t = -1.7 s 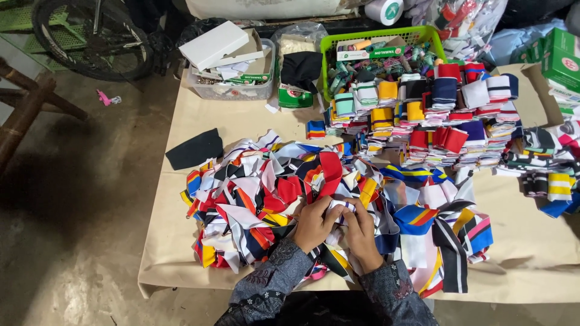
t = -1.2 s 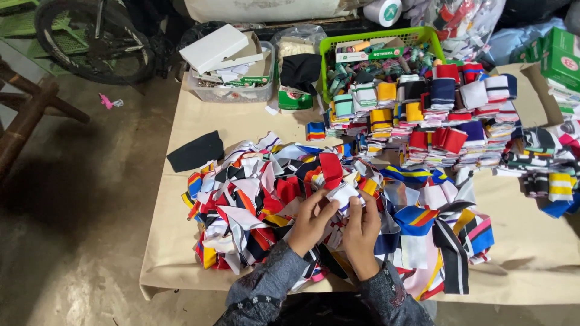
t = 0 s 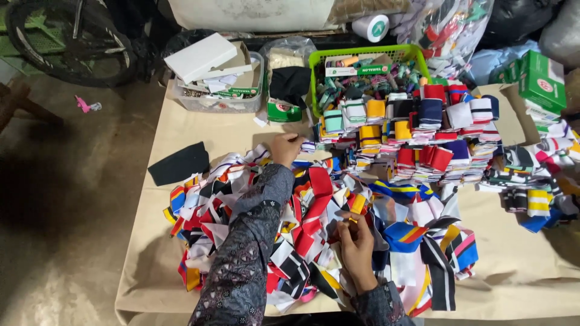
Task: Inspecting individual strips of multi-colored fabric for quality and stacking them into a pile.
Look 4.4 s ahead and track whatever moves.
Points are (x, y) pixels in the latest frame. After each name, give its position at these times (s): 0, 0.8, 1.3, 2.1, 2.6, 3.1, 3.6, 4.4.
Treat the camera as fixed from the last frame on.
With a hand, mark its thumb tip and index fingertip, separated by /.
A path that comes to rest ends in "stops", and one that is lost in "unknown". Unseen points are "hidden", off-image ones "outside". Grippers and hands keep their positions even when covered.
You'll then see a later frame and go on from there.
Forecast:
white fabric strip with red and black edge: hidden hidden hidden hidden hidden hidden (327, 193) (345, 229)
left hand: (306, 137)/(301, 134) (301, 141)/(298, 142) (299, 140)/(298, 141) (301, 138)/(300, 120) (313, 210)/(302, 204) (311, 210)/(301, 205) (313, 209)/(303, 203) (313, 209)/(306, 199)
right hand: (342, 224)/(341, 216) (342, 222)/(340, 216) (343, 223)/(338, 219) (342, 224)/(338, 220) (344, 213)/(339, 209) (336, 174)/(335, 165) (326, 202)/(329, 197) (347, 236)/(351, 246)

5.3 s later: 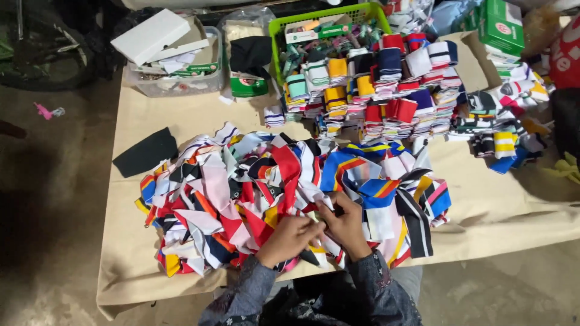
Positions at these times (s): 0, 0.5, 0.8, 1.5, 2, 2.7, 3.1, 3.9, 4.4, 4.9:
white fabric strip with red and black edge: (316, 197) (316, 194) (325, 213) (327, 226) (331, 241) (309, 235) (318, 242) (292, 224) stops
left hand: (322, 225)/(320, 240) (295, 194)/(294, 190) (305, 218)/(319, 227) (285, 210)/(276, 231) (331, 254)/(337, 238) (276, 212)/(277, 221) (304, 250)/(298, 209) (290, 222)/(292, 216) (288, 221)/(292, 214) (286, 217)/(292, 216)
right hand: (316, 201)/(325, 208) (328, 206)/(323, 201) (336, 237)/(333, 231) (348, 238)/(351, 228) (333, 259)/(331, 238) (342, 253)/(333, 248) (342, 243)/(334, 244) (294, 233)/(295, 219) (295, 230)/(304, 234) (288, 225)/(293, 218)

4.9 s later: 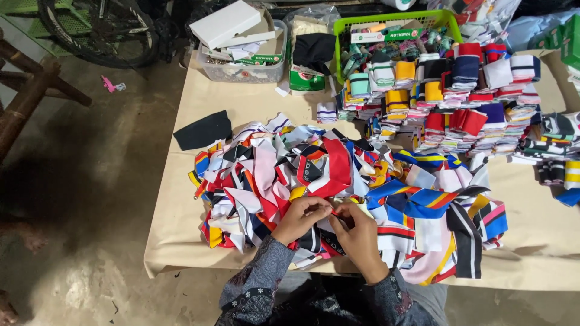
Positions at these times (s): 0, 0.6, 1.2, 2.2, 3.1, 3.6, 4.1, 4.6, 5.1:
white fabric strip with red and black edge: (332, 215) (328, 215) (351, 231) (349, 204) (374, 202) (327, 200) (347, 210) (365, 213) (356, 205)
left hand: (330, 210)/(334, 210) (330, 214)/(336, 194) (337, 224)/(344, 220) (302, 184)/(302, 179) (322, 191)/(314, 188) (321, 195)/(316, 190) (334, 207)/(336, 202) (355, 214)/(359, 209) (340, 206)/(344, 198)
right hand: (330, 218)/(335, 212) (332, 218)/(333, 208) (339, 235)/(345, 222) (400, 221)/(403, 216) (434, 205)/(433, 200) (332, 204)/(331, 196) (351, 216)/(350, 196) (379, 212)/(371, 209) (376, 207)/(367, 200)

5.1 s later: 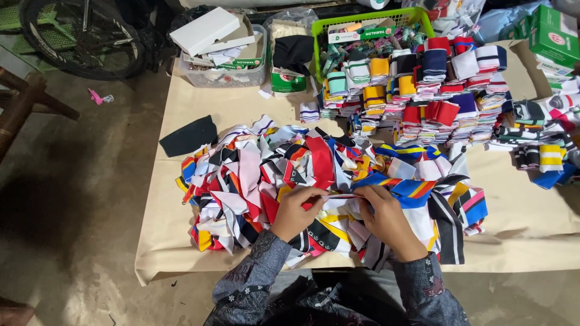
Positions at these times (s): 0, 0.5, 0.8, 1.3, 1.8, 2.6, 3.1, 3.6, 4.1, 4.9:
white fabric strip with red and black edge: (341, 199) (352, 195) (348, 203) (356, 197) (354, 200) (348, 200) (345, 211) (344, 208) (344, 215) (346, 212)
left hand: (325, 201)/(328, 194) (329, 196)/(326, 176) (330, 197)/(336, 190) (337, 197)/(342, 189) (333, 203)/(338, 194) (338, 201)/(343, 199) (340, 212)/(347, 208) (337, 211)/(340, 207) (339, 221)/(343, 210) (336, 209)/(336, 206)
right hand: (361, 200)/(351, 193) (377, 196)/(375, 180) (372, 203)/(368, 194) (375, 202)/(372, 187) (375, 203)/(368, 196) (358, 202)/(358, 194) (345, 215)/(338, 200) (348, 212)/(343, 205) (350, 217)/(352, 205) (343, 210)/(340, 208)

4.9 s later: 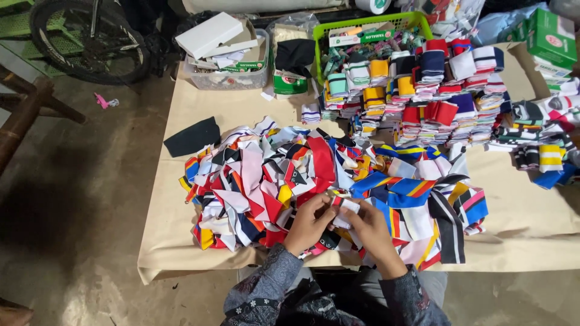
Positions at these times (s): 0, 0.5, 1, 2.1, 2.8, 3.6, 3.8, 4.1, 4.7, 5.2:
white fabric strip with red and black edge: (344, 211) (338, 213) (334, 214) (307, 103) (313, 105) (309, 108) (308, 107) (308, 106) (313, 105) (313, 109)
left hand: (335, 208)/(335, 206) (333, 204)/(333, 205) (329, 204)/(328, 206) (296, 95)/(299, 100) (304, 101)/(306, 102) (305, 105)/(294, 103) (304, 112)/(299, 109) (306, 113)/(301, 102) (318, 128)/(314, 109) (312, 119)/(315, 113)

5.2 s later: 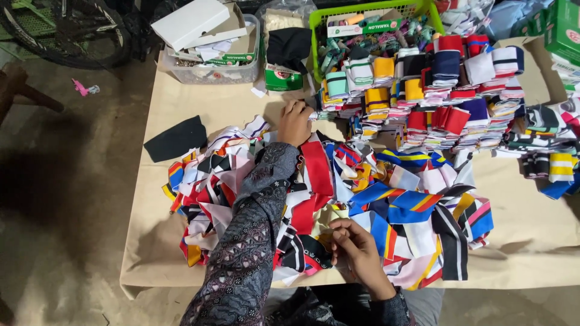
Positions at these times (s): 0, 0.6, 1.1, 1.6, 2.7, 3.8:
plain gray fabric strip: hidden hidden (349, 144) (330, 176) (343, 250) (349, 241)
left hand: (308, 118)/(311, 112) (335, 139)/(332, 125) (349, 148)/(348, 143) (333, 193)/(334, 197) (343, 230)/(377, 240) (355, 253)/(350, 225)
right hand: (336, 233)/(328, 227) (333, 230)/(326, 224) (337, 227)/(329, 222) (351, 219)/(331, 221) (331, 308)/(323, 305) (388, 240)/(383, 231)

